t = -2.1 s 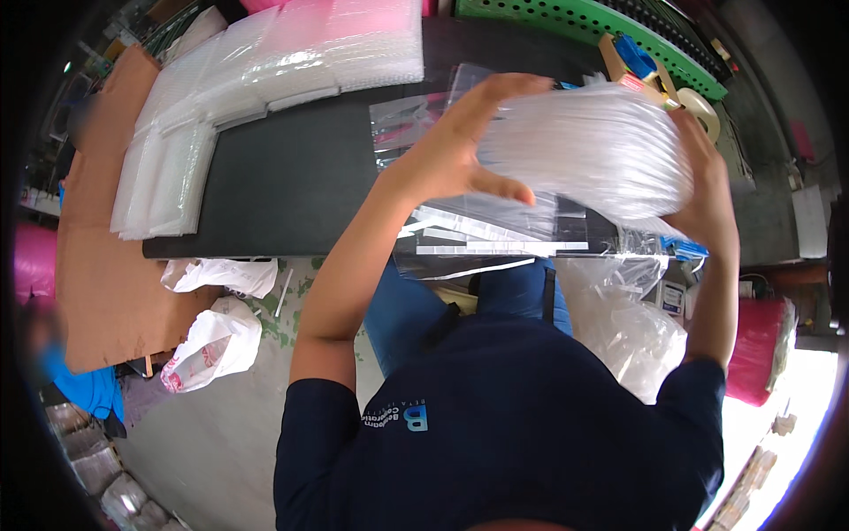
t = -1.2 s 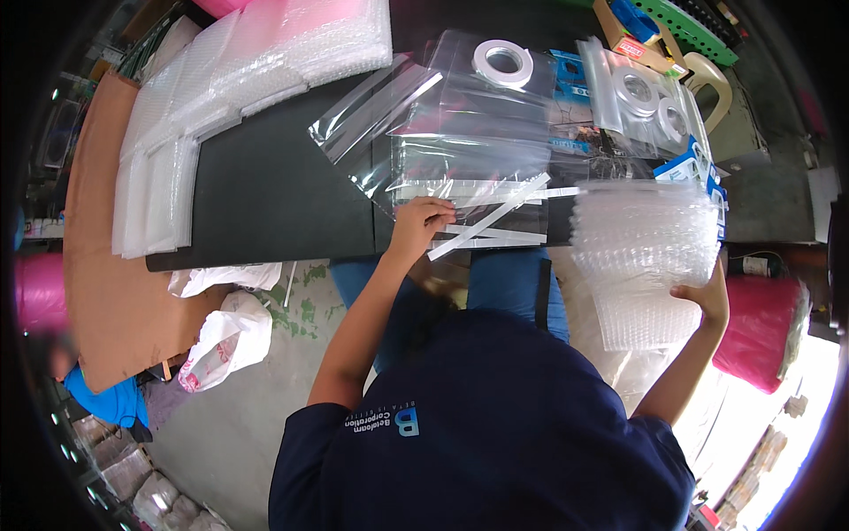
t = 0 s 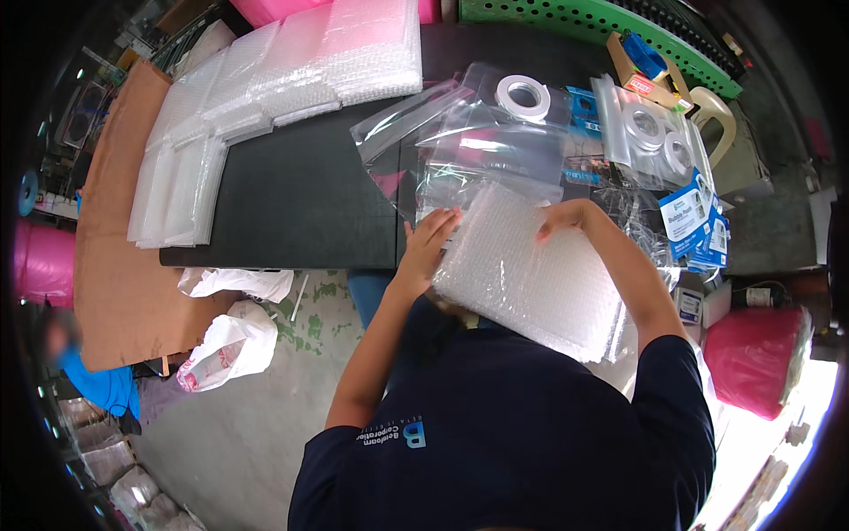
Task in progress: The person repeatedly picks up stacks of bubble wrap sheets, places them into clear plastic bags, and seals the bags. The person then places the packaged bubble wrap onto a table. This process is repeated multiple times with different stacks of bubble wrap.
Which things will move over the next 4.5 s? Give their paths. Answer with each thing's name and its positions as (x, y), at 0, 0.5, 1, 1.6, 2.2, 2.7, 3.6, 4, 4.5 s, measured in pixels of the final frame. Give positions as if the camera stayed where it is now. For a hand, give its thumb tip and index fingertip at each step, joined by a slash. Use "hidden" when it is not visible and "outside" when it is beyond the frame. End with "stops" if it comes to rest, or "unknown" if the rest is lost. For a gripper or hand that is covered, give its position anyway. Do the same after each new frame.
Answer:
stack of bubble wrap pouches: (531, 272) (537, 264) (531, 255) (526, 249) (531, 272) (436, 272) (444, 256) (455, 259) (451, 257)
clear self-seal plastic bag: (424, 157) (399, 176) (386, 183) (379, 180) (378, 181) (359, 167) (342, 204) (349, 199) (341, 205)
left hand: (439, 246)/(460, 215) (439, 262)/(448, 224) (439, 264)/(427, 239) (403, 258)/(375, 243) (384, 234)/(384, 228) (373, 222)/(357, 204) (360, 266)/(336, 239) (346, 259)/(331, 223) (348, 268)/(361, 239)
right hand: (538, 243)/(521, 224) (539, 225)/(529, 198) (534, 215)/(529, 207) (544, 210)/(534, 200) (563, 251)/(542, 227) (461, 238)/(417, 207) (425, 227)/(420, 201) (437, 236)/(427, 202) (433, 224)/(434, 217)

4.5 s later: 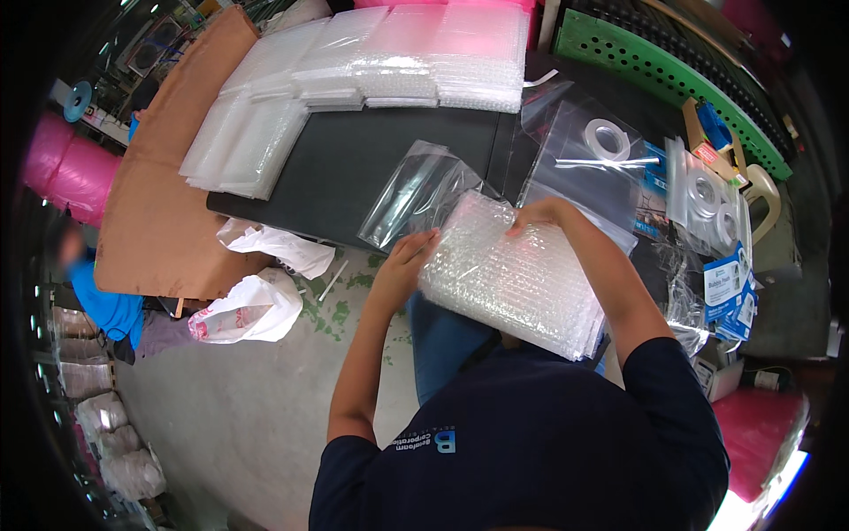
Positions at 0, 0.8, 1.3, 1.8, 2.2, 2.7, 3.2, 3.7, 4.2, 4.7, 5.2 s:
stack of bubble wrap pouches: (512, 275) (516, 261) (516, 256) (505, 254) (506, 250) (507, 246) (504, 244) (478, 280) (477, 284) (474, 288) (487, 296)
clear self-seal plastic bag: (422, 199) (416, 203) (421, 196) (421, 190) (436, 169) (435, 164) (432, 164) (435, 183) (440, 196) (454, 206) (478, 252)
left hand: (417, 261)/(439, 236) (440, 279)/(447, 253) (429, 258)/(416, 251) (411, 247)/(408, 247) (419, 223)/(415, 219) (409, 227)/(408, 225) (427, 239)/(431, 239) (426, 222)/(434, 226) (427, 247)/(428, 241) (430, 272)/(433, 262) (469, 346)/(457, 316)
right hand: (505, 239)/(502, 234) (514, 224)/(516, 219) (516, 217)/(516, 217) (503, 207)/(504, 218) (511, 203)/(508, 219) (516, 193)/(507, 210) (509, 197)/(500, 208) (490, 244)/(495, 219) (513, 194)/(505, 187) (532, 215)/(521, 213) (530, 322)/(528, 262)

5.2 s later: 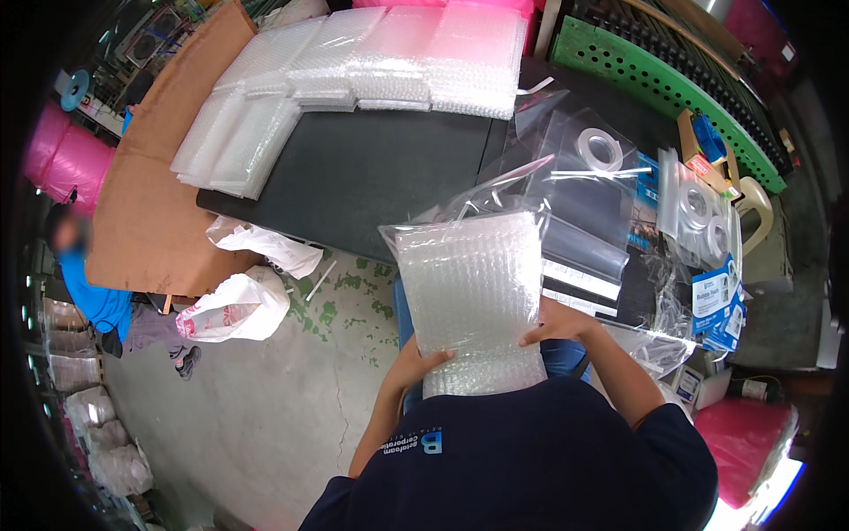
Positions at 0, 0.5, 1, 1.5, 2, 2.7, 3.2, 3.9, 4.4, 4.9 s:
stack of bubble wrap pouches: (474, 303) (470, 299) (466, 303) (461, 303) (436, 243) (448, 187) (449, 181) (441, 189) (427, 198) (425, 200)
clear self-seal plastic bag: (467, 259) (465, 272) (463, 277) (455, 286) (437, 236) (448, 190) (449, 184) (442, 194) (430, 206) (429, 208)
left hand: (454, 352)/(443, 322) (453, 337)/(431, 302) (437, 301)/(400, 265) (452, 366)/(439, 341) (384, 247)/(408, 237) (451, 243)/(428, 184) (453, 241)/(450, 187) (447, 256)/(470, 215) (458, 256)/(485, 226) (456, 239)/(450, 228)
right hand: (516, 330)/(516, 270) (510, 345)/(510, 280) (501, 340)/(503, 287) (514, 351)/(507, 307) (514, 220)/(488, 213) (480, 200)/(465, 190) (483, 193)/(478, 194) (490, 236)/(489, 243) (472, 286)/(469, 299) (490, 283)/(486, 267)

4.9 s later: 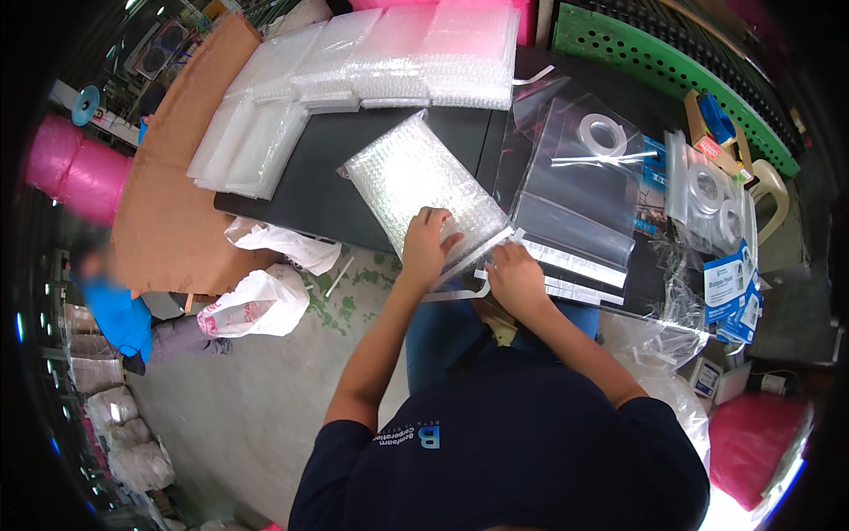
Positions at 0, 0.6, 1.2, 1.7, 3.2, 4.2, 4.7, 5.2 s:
stack of bubble wrap pouches: (424, 192) (421, 194) (400, 187) (434, 197) (414, 214) (424, 191) (406, 179) (410, 177)
clear self-seal plastic bag: (430, 200) (426, 201) (397, 198) (441, 208) (417, 224) (423, 206) (405, 193) (414, 189)
left hand: (457, 230)/(450, 219) (456, 218)/(456, 209) (436, 264)/(389, 259) (465, 286)/(438, 235) (428, 223)/(377, 188) (440, 287)/(442, 286) (449, 278)/(444, 270) (466, 260)/(456, 254)
right hand: (492, 272)/(489, 256) (462, 249)/(439, 224) (438, 237)/(436, 187) (502, 243)/(496, 228) (440, 273)/(441, 204) (435, 272)/(433, 213) (412, 202)/(405, 161) (372, 150)/(373, 116)

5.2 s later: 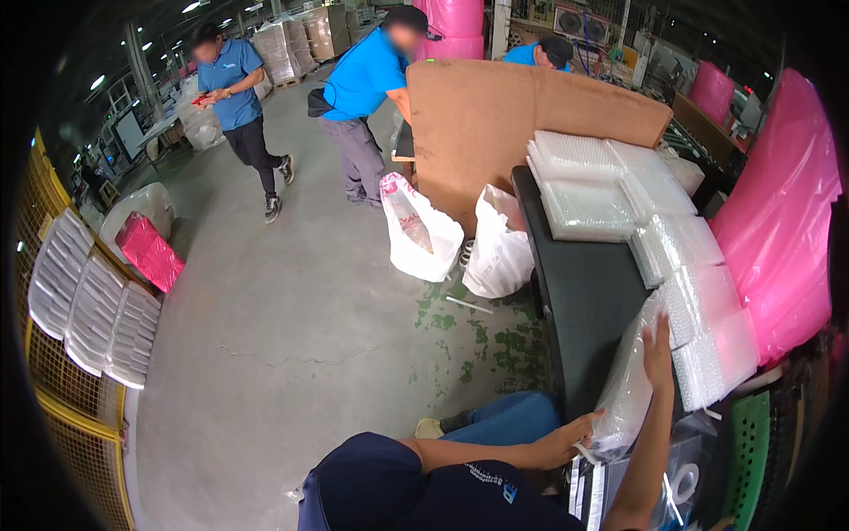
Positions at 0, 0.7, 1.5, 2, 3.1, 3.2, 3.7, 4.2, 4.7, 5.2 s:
stack of bubble wrap pouches: (631, 374) (617, 384) (625, 376) (625, 376) (625, 376) (625, 376) (612, 390) stops
clear self-seal plastic bag: (629, 385) (612, 395) (638, 408) (638, 402) (639, 399) (640, 399) (621, 400) (619, 399) stops
blue and white label card: outside outside outside (647, 513) (619, 480) (623, 463) (630, 425) (627, 412) (634, 397) (637, 396)
left hand: (587, 447)/(591, 439) (574, 476)/(590, 466) (611, 468)/(628, 446) (610, 483)/(616, 474) (611, 460)/(618, 457) (612, 465)/(616, 462) (607, 480)/(608, 475) (607, 484)/(614, 480) (605, 482)/(613, 478) (582, 472)/(598, 460)
right hand: (643, 335)/(662, 319) (615, 438)/(617, 439) outside (589, 527)/(593, 517) (583, 489)/(588, 483) (589, 481)/(592, 473) (600, 465)/(601, 455) (597, 468)/(605, 459) (585, 439)/(598, 419) (583, 436)/(594, 417)

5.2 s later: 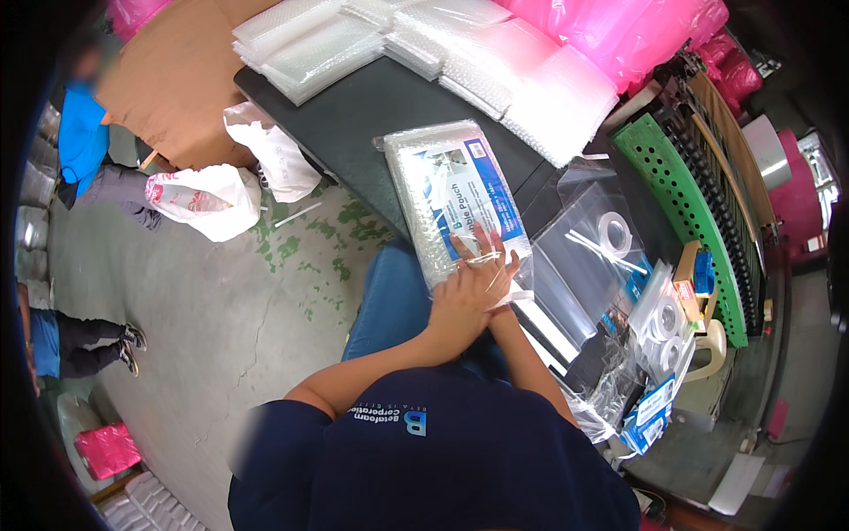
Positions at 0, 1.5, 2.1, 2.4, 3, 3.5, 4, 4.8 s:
stack of bubble wrap pouches: (455, 206) (444, 185) (430, 182) stops
clear self-seal plastic bag: (458, 215) (455, 200) (449, 200) (444, 201) (437, 203) (436, 204) (437, 203) (446, 208)
blue and white label card: (467, 196) (444, 174) hidden hidden hidden hidden hidden hidden
left hand: (484, 300)/(490, 279) (457, 212)/(449, 177) (415, 282)/(411, 284) (427, 300)/(427, 298) (410, 305)/(396, 294) (407, 303)/(392, 297) stops
right hand: (459, 261)/(454, 237) (485, 210)/(491, 208) (470, 287)/(464, 271) (442, 313)/(438, 303) (422, 309)/(422, 305) (418, 305)/(414, 299) (417, 299)/(417, 298) (419, 296)/(418, 293)

